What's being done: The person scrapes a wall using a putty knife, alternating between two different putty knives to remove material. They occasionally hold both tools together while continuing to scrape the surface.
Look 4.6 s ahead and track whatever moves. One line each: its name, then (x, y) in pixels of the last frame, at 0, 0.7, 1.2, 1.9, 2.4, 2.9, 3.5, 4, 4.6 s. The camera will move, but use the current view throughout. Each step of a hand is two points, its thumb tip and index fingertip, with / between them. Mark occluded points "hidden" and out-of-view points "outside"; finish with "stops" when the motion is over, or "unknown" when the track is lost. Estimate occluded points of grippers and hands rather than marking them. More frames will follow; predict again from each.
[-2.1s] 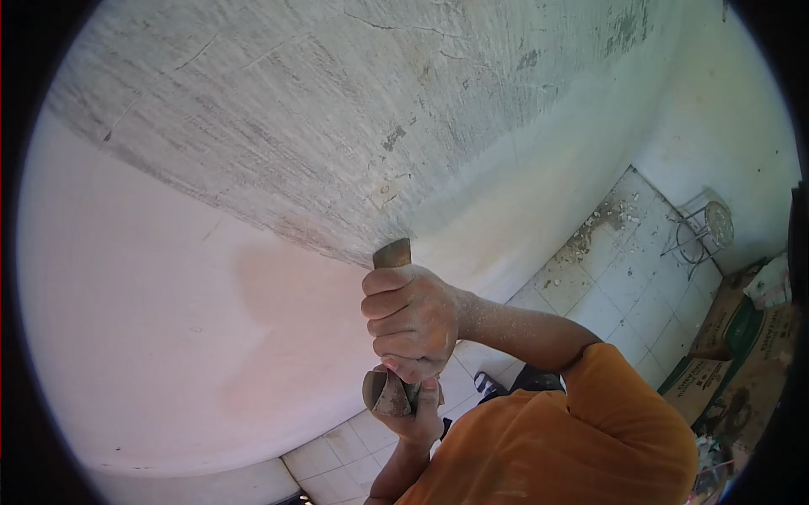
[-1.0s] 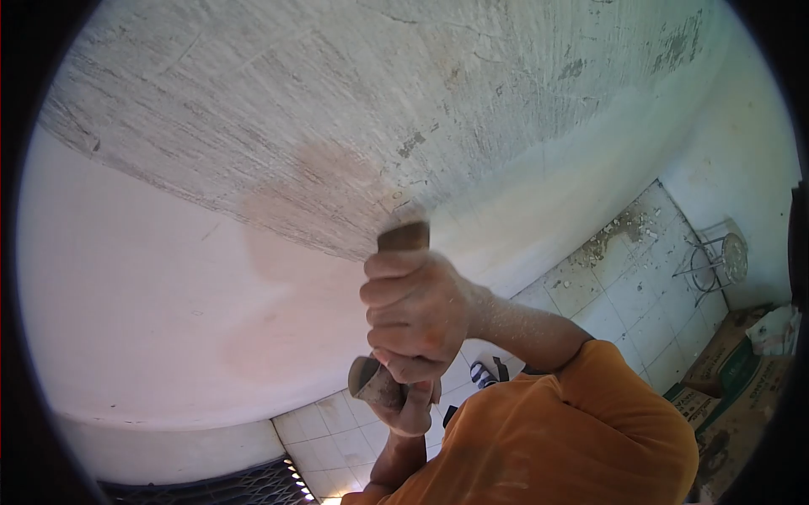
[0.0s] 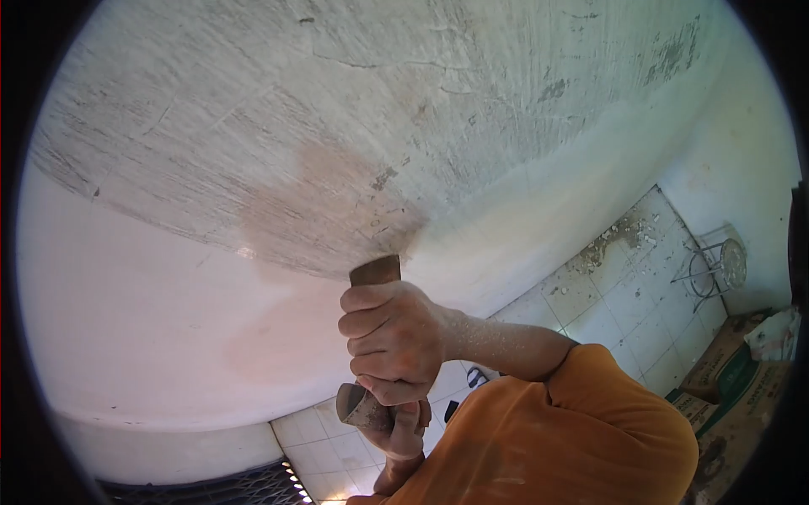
metal putty knife with wrapped handle: (375, 273) (391, 263) (392, 255) (400, 238) (397, 247) (400, 252) (504, 347) (477, 296) (374, 290)
curled brown sandpaper sheet: (360, 407) (366, 398) (363, 399) (356, 383) (363, 389) (366, 388) (492, 365) (464, 386) (415, 383)
left hand: (406, 395)/(375, 367) (415, 389)/(392, 378) (408, 386)/(386, 369) (402, 385)/(377, 359) (415, 385)/(382, 359) (412, 375)/(389, 358) (509, 375)/(505, 368) (497, 387)/(488, 373) (441, 371)/(429, 354)
right hand: (368, 373)/(394, 361) (383, 366)/(406, 352) (383, 364)/(407, 349) (381, 355)/(400, 338) (386, 365)/(403, 348) (394, 363)/(408, 343) (496, 338)/(505, 343) (473, 365)/(486, 352) (412, 363)/(419, 339)

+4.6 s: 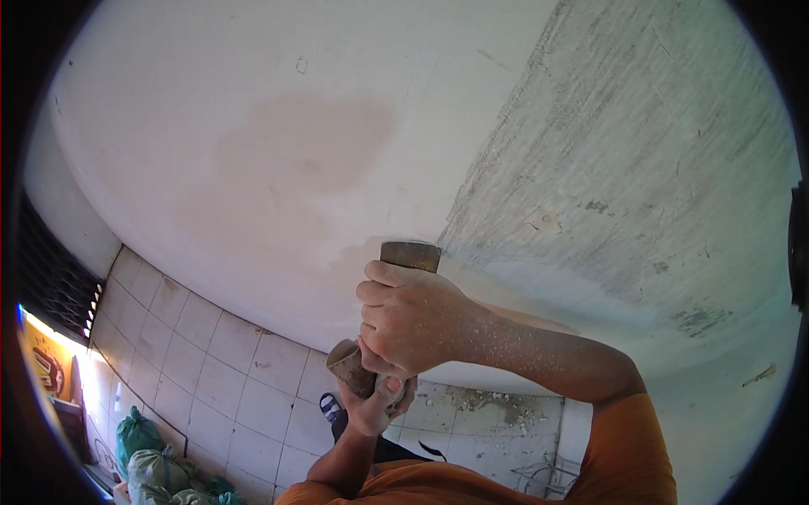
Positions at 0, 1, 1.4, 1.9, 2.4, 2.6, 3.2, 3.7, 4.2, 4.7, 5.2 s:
metal putty knife with wrapped handle: (410, 258) (403, 264) (406, 260) (415, 248) (410, 250) (408, 252) (440, 269) (470, 254) (477, 257) (461, 269) (456, 269)
curled brown sandpaper sheet: (350, 366) (335, 373) (332, 368) (329, 364) (323, 366) (326, 360) (335, 368) (338, 366) (336, 363) (344, 372) (344, 371)
left hand: (394, 376)/(384, 352) (385, 385)/(372, 357) (379, 386)/(371, 357) (381, 382)/(367, 353) (372, 385)/(362, 349) (370, 383)/(363, 345) (370, 381)/(378, 355) (378, 366)/(374, 350) (375, 371)/(369, 349) (381, 379)/(375, 348) (377, 378)/(372, 357)
right hand: (372, 346)/(402, 333) (363, 348)/(390, 339) (363, 345)/(388, 335) (360, 336)/(387, 326) (355, 343)/(377, 335) (355, 341)/(378, 331) (374, 337)/(407, 339) (381, 341)/(418, 335) (381, 339)/(425, 333) (382, 355)/(421, 347) (379, 357)/(421, 348)

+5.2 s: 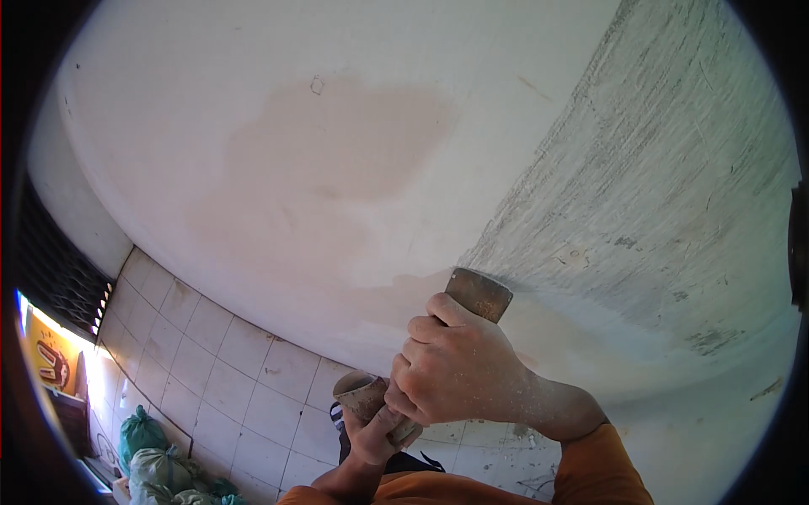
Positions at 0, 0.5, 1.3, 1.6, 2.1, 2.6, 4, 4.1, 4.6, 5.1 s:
metal putty knife with wrapped handle: (478, 295) (491, 283) (427, 301) (462, 172) (412, 260) (416, 275) (222, 217) (272, 285) (346, 406) (483, 393)
curled brown sandpaper sheet: (360, 394) (364, 385) (348, 405) (320, 387) (332, 378) (342, 411) (194, 275) (234, 321) (292, 397) (331, 435)
left hand: (394, 402)/(389, 381) (401, 398)/(394, 371) (390, 420)/(386, 397) (398, 404)/(382, 352) (371, 401)/(379, 371) (387, 418)/(381, 394) (203, 284)/(229, 276) (247, 332)/(263, 333) (297, 403)/(309, 406) (345, 435)/(357, 425)
right hand: (398, 384)/(441, 376) (412, 367)/(447, 361) (386, 386)/(411, 376) (380, 362)/(416, 343) (372, 365)/(398, 355) (376, 378)/(399, 367) (288, 369)/(282, 355) (302, 352)/(295, 338) (286, 407)/(299, 379) (408, 444)/(453, 407)

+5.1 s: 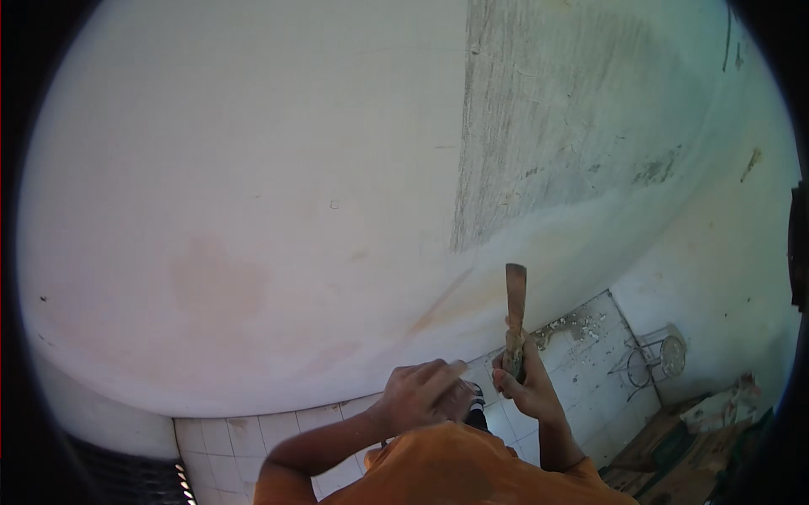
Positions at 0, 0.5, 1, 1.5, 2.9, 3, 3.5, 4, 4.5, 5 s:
metal putty knife with wrapped handle: (516, 307) (471, 249) (472, 238) (473, 236) (484, 175) (480, 189) (484, 150) (482, 162) (473, 140) (476, 190)
curled brown sandpaper sheet: (453, 394) (526, 348) (539, 323) (549, 314) (588, 276) (580, 280) (600, 259) (596, 265) (604, 252) (577, 276)
left hand: (460, 388)/(462, 374) (525, 307)/(532, 299) (517, 290)/(515, 280) (527, 280)/(519, 280) (552, 237)/(542, 233) (549, 247)/(537, 244) (558, 221)/(545, 217) (553, 234)/(544, 220) (553, 240)/(552, 209) (545, 245)/(528, 241)
right hand: (498, 368)/(506, 329) (491, 332)/(485, 321) (491, 326)/(485, 352) (507, 322)/(502, 353) (538, 298)/(522, 337) (533, 297)/(518, 334) (532, 278)/(508, 305) (539, 287)/(515, 284) (521, 298)/(505, 298) (516, 303)/(507, 320)

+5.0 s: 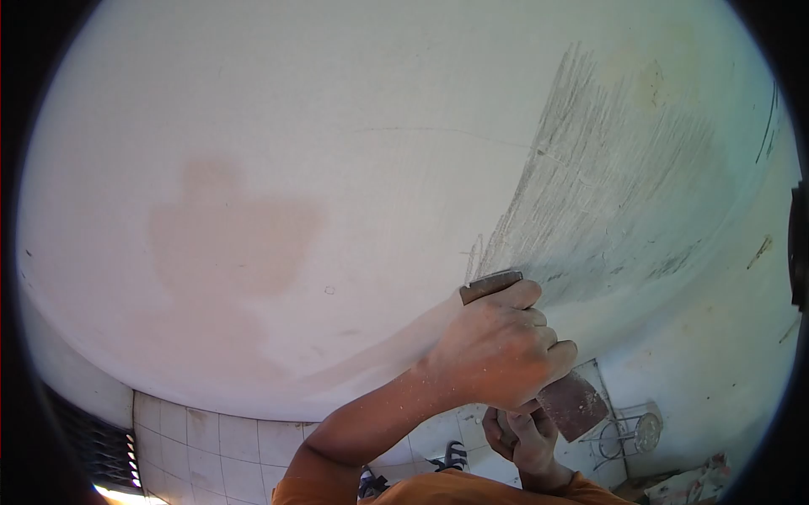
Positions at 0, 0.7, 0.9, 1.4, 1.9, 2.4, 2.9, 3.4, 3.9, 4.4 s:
metal putty knife with wrapped handle: (490, 285) (501, 267) (493, 280) (498, 279) (503, 266) (497, 268) (501, 263) (523, 215) (479, 326) (500, 270)
curled brown sandpaper sheet: (574, 405) (592, 403) (576, 409) (595, 420) (597, 412) (589, 412) (589, 411) (629, 393) (541, 437) (581, 405)
left hand: (549, 365)/(533, 361) (554, 367)/(543, 361) (538, 371)/(529, 364) (519, 402)/(539, 373) (549, 373)/(546, 361) (556, 367)/(542, 357) (554, 365)/(538, 358) (570, 350)/(563, 338) (530, 388)/(519, 390) (550, 354)/(543, 351)
right hand: (504, 407)/(490, 418) (525, 408)/(506, 405) (510, 412)/(489, 407) (528, 427)/(505, 420) (520, 416)/(500, 408) (514, 413)/(493, 404) (506, 414)/(493, 400) (532, 401)/(513, 378) (495, 426)/(478, 439) (511, 409)/(498, 438)

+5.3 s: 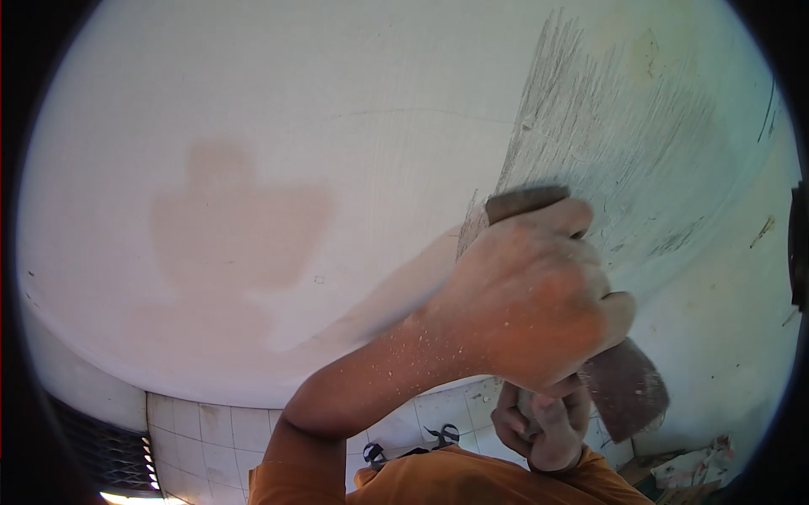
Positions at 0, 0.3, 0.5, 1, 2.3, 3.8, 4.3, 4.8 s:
metal putty knife with wrapped handle: (526, 203) (525, 196) (514, 210) (503, 220) (543, 169) (544, 165) (535, 168) (538, 126)
curled brown sandpaper sheet: (626, 390) (628, 389) (626, 402) (606, 396) (663, 377) (671, 360) (651, 367) (675, 369)
left hand: (578, 337)/(561, 326) (577, 342)/(566, 326) (568, 356)/(563, 334) (559, 345)/(551, 331) (573, 345)/(586, 323) (601, 332)/(586, 312) (567, 332)/(585, 316) (589, 318)/(608, 301)
right hand: (551, 392)/(527, 363) (548, 391)/(516, 362) (546, 398)/(512, 378) (537, 392)/(508, 365) (585, 385)/(529, 389) (581, 376)/(543, 343) (566, 387)/(530, 397) (562, 382)/(528, 351)

